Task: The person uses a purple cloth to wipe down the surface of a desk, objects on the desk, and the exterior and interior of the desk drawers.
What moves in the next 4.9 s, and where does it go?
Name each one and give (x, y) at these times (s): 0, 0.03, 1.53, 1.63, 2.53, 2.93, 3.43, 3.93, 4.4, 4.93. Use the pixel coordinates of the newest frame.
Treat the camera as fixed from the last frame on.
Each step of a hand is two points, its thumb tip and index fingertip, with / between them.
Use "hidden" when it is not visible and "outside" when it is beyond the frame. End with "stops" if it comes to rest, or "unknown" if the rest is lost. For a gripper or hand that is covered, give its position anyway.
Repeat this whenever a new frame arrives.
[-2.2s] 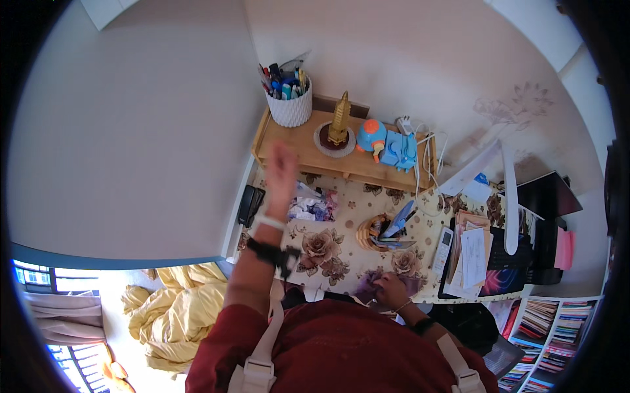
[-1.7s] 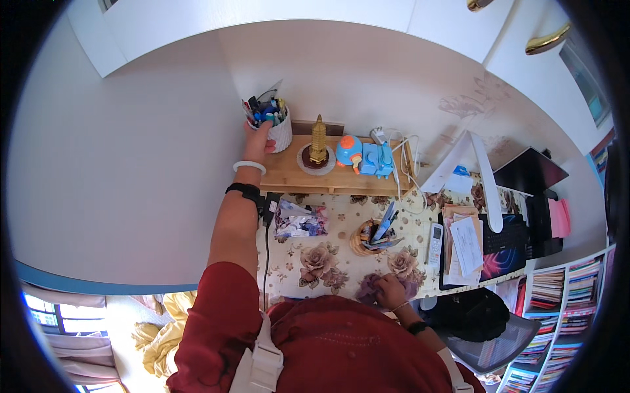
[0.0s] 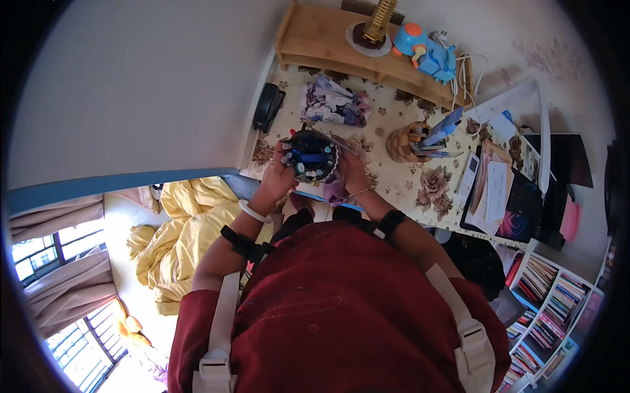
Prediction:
white pen holder with pens: (311, 157) (310, 158) (306, 147) (305, 148) (311, 146) (312, 145) (315, 150) (316, 144) (316, 153) (314, 154)
purple cloth: (336, 188) (335, 186) (326, 181) (330, 174) (336, 169) (334, 173) (338, 175) (340, 174) (345, 189) (320, 46)
left hand: (290, 169)/(281, 143) (289, 169)/(280, 143) (304, 176)/(278, 131) (307, 178)/(276, 137) (310, 176)/(279, 141) (302, 173)/(281, 127) (318, 179)/(287, 137) (315, 177)/(284, 134) (305, 178)/(294, 143) (268, 165)/(267, 130)
right hand: (340, 151)/(335, 141) (339, 152)/(334, 142) (336, 150)/(338, 138) (342, 145)/(342, 132) (347, 144)/(348, 131) (345, 145)/(348, 132) (349, 149)/(351, 137) (350, 149)/(352, 135) (352, 165)/(349, 153) (335, 13)/(329, 0)

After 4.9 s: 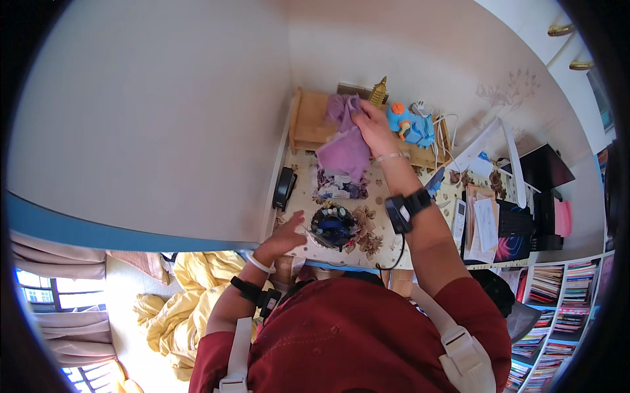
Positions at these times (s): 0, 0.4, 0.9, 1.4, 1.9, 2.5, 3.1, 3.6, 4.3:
purple cloth: (344, 142) (318, 110) (318, 108) (310, 116) (311, 134) (294, 138) (315, 146) (386, 207) (377, 228)
left hand: (302, 238)/(297, 209) (300, 182)/(284, 159) (312, 151)/(298, 122) (307, 153)/(295, 122) (305, 156)/(287, 131) (306, 150)/(304, 133) (304, 142)/(303, 127) (302, 177)/(293, 166) (303, 121)/(298, 122)
right hand: (354, 115)/(348, 104) (317, 104)/(325, 82) (321, 108)/(319, 98) (317, 101)/(310, 88) (313, 124)/(301, 120) (300, 131)/(292, 121) (329, 141)/(322, 134) (406, 201)/(402, 182) (464, 165)/(463, 160)

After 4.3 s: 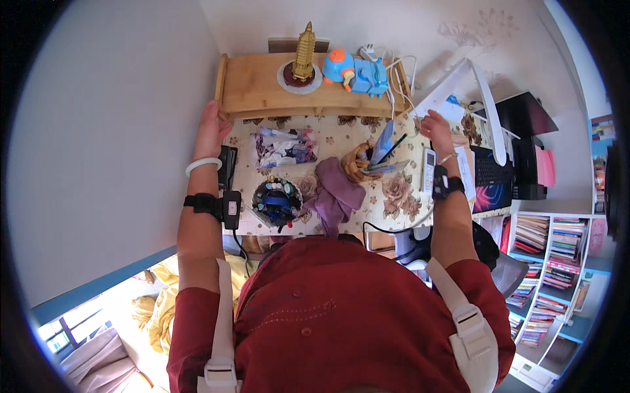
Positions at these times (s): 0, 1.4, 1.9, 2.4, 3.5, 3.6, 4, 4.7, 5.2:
white pen holder with pens: (278, 202) (278, 202) (278, 202) (269, 178) (242, 51) stops
checkered wooden pen holder with stationery: (363, 163) (363, 163) (363, 163) (363, 163) (363, 163) (363, 163) (363, 163) (288, 85) (268, 72)
left hand: (214, 103)/(215, 102) (229, 92)/(231, 97) (255, 236)/(238, 204) (267, 213)/(234, 173) (228, 67)/(212, 55) (231, 71)/(217, 63) (341, 167)/(340, 141) (271, 107)/(257, 80) (273, 98)/(240, 71)
right hand: (428, 116)/(426, 110) (408, 107)/(408, 106) (340, 222)/(330, 192) (293, 212)/(293, 160) (292, 176)/(276, 161) (334, 208)/(323, 202) (379, 181)/(386, 167) (290, 108)/(305, 69) (305, 94)/(307, 83)

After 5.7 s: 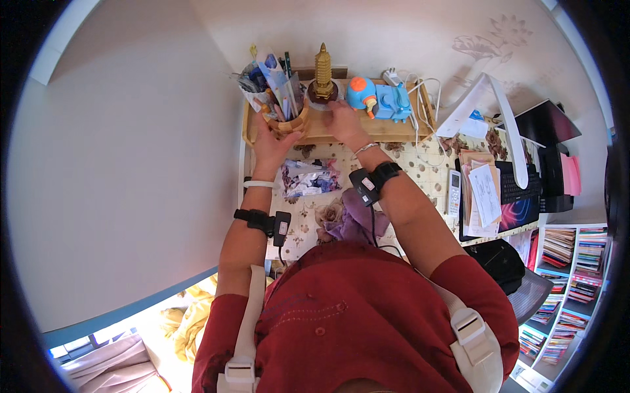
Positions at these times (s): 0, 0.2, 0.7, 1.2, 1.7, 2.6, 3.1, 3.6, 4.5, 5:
white pen holder with pens: (252, 88) (252, 88) (252, 88) (258, 87) (283, 81) stops
purple cloth: (354, 218) (354, 218) (354, 218) (354, 218) (354, 218) (350, 221) (346, 223) (342, 214) (365, 205) (369, 185)
checkered wooden pen holder with stationery: (286, 115) (290, 109) (300, 112) (294, 118) (266, 112) (268, 117) stops
printed pencil pouch: (310, 177) (310, 177) (310, 177) (310, 177) (310, 177) (313, 176) (305, 186) (301, 199) (308, 208) (316, 208)
left hand: (301, 134)/(266, 108) (303, 129)/(271, 103) (292, 134)/(277, 109) (268, 125)/(256, 101) (264, 134)/(245, 109) (314, 192)/(308, 165) (303, 203)/(300, 190) (298, 219)/(294, 207) (304, 226)/(298, 215) (307, 229)/(304, 214)
right hand: (328, 116)/(328, 106) (326, 121)/(329, 109) (305, 138)/(319, 108) (303, 139)/(314, 111) (276, 135)/(289, 109) (361, 224)/(353, 204) (352, 231)/(342, 218) (338, 222)/(330, 215) (393, 187)/(385, 183) (364, 177)/(372, 161)

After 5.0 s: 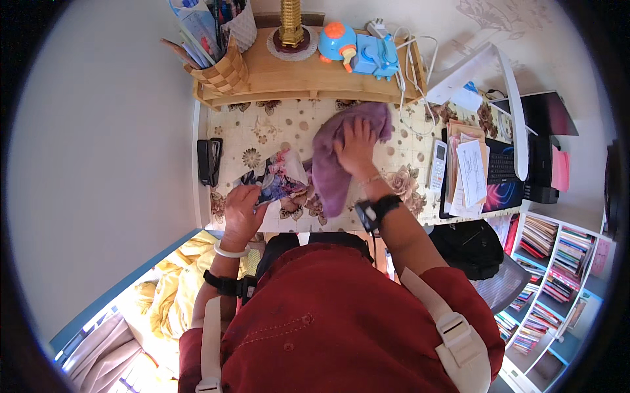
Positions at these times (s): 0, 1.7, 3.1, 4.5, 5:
purple cloth: (342, 150) (323, 135) (277, 196) (175, 191) (200, 211)
printed pencil pouch: (274, 179) (252, 188) (290, 125) stops
black stapler: (209, 161) (209, 161) (210, 163) (193, 282) (197, 275)
left hand: (263, 204)/(260, 187) (241, 214)/(237, 197) (214, 180)/(197, 169) (202, 298)/(188, 285) (204, 291)/(189, 273)
right hand: (336, 140)/(347, 122) (326, 117)/(317, 106) (282, 208)/(269, 198) (192, 179)/(179, 165) (208, 214)/(205, 208)

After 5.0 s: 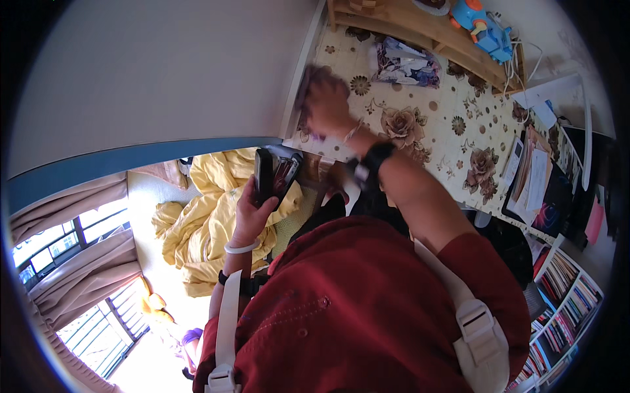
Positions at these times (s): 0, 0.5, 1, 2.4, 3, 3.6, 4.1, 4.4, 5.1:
purple cloth: (317, 96) (332, 117) (338, 110) (399, 140) (395, 132) (475, 203) (478, 207) (447, 175) (428, 153)
black stapler: (275, 176) (307, 150) (324, 145) (294, 154) (317, 105) stops
white remote control: (511, 157) (511, 157) (511, 157) (511, 157) (511, 157) (511, 157) (511, 157) (511, 157) (474, 125)
left hand: (275, 200)/(259, 175) (314, 159)/(298, 138) (326, 156)/(316, 139) (292, 175)/(277, 158) (335, 125)/(318, 113) (356, 187)/(338, 173) (405, 215)/(403, 199) (440, 212)/(439, 194) (405, 76)/(399, 58)
right hand: (310, 112)/(308, 105) (340, 149)/(331, 135) (338, 135)/(341, 130) (407, 168)/(403, 153) (404, 158)/(402, 145) (479, 217)/(484, 210) (491, 217)/(495, 211) (481, 197)/(485, 187) (481, 147)/(489, 135)

